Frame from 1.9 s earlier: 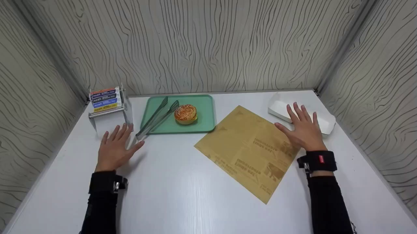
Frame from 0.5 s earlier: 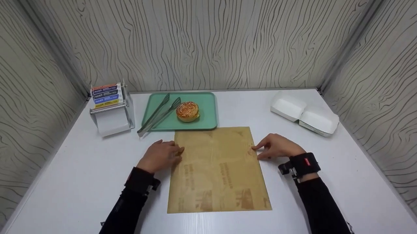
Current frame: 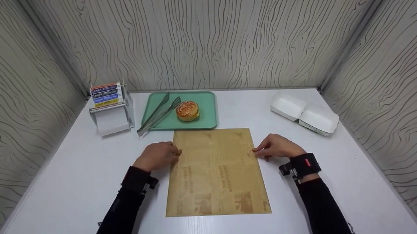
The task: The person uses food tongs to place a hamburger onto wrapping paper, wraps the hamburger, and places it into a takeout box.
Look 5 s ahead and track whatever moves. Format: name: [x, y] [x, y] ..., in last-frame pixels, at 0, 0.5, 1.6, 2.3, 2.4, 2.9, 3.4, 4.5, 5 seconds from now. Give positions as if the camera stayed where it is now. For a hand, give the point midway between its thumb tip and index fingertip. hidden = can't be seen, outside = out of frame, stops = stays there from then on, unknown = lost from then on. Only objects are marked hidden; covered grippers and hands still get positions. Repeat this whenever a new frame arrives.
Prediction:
metal food tongs: [158, 115] [158, 115] [158, 115] [160, 113] [160, 113] [157, 109] [214, 105] [284, 105] [287, 112]
left hand: [185, 162] [183, 163] [155, 127] [154, 130] [155, 130] [151, 128] [201, 133] [198, 159] [186, 170]
right hand: [259, 160] [261, 161] [263, 144] [264, 141] [264, 142] [264, 141] [248, 128] [288, 104] [291, 117]

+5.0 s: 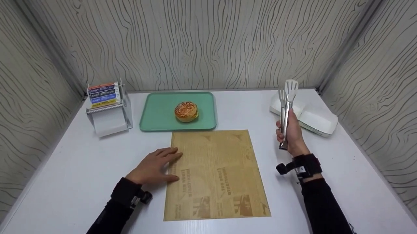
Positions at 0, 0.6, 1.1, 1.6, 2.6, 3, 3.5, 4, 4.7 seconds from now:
metal food tongs: [286, 113] [251, 114] [207, 119] [206, 123] [209, 118] [213, 118] [221, 118] [240, 139] [253, 165]
sesame bun hamburger: [186, 112] [186, 112] [186, 112] [186, 112] [185, 108] [187, 109] [191, 106] [205, 125] [214, 159]
right hand: [291, 118] [253, 115] [211, 122] [209, 124] [212, 123] [216, 122] [226, 123] [247, 144] [262, 170]

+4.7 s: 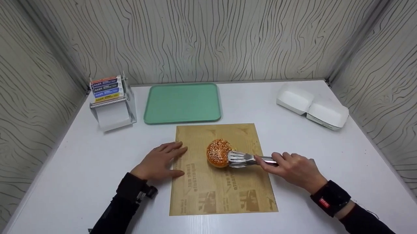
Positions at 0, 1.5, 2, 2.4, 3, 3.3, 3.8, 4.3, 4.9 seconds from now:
metal food tongs: [261, 160] [263, 92] [249, 102] [250, 102] [252, 101] [256, 98] [260, 95] [223, 126] [200, 114]
right hand: [269, 165] [268, 99] [255, 108] [255, 108] [257, 108] [260, 105] [258, 101] [220, 132] [230, 127]

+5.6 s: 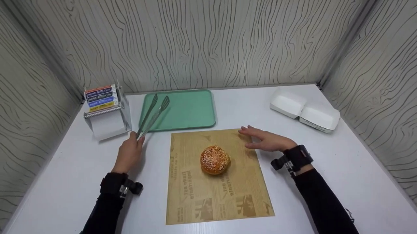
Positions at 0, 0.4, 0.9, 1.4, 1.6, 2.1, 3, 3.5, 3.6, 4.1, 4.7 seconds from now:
brown printed wrapping paper: [215, 175] [215, 175] [215, 175] [215, 175] [215, 175] [216, 175] [216, 175] [216, 175] [216, 175] [217, 175] [224, 179]
left hand: [146, 144] [147, 148] [145, 143] [181, 157] [184, 159] [189, 157] [182, 150] [177, 150] [177, 150] [184, 144] [213, 170]

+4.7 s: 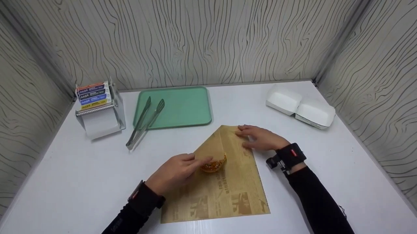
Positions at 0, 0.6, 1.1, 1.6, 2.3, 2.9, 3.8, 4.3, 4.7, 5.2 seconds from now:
brown printed wrapping paper: [220, 177] [221, 176] [221, 177] [221, 177] [223, 171] [223, 171] [222, 171] [222, 171] [221, 170] [212, 164]
left hand: [209, 168] [210, 177] [217, 177] [219, 177] [221, 171] stops

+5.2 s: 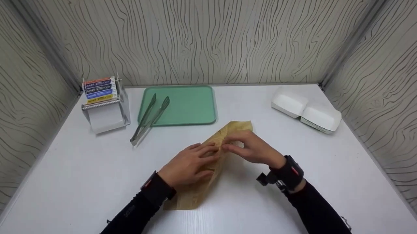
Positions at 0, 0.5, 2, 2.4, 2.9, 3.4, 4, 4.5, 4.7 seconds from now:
left hand: [223, 170] [220, 169] [218, 165] [218, 164] [221, 161] [223, 161] [226, 159] [229, 160] [230, 160]
right hand: [228, 155] [213, 141] [201, 136] [213, 146] [220, 149] [225, 146] [230, 143] [237, 146] [244, 137]

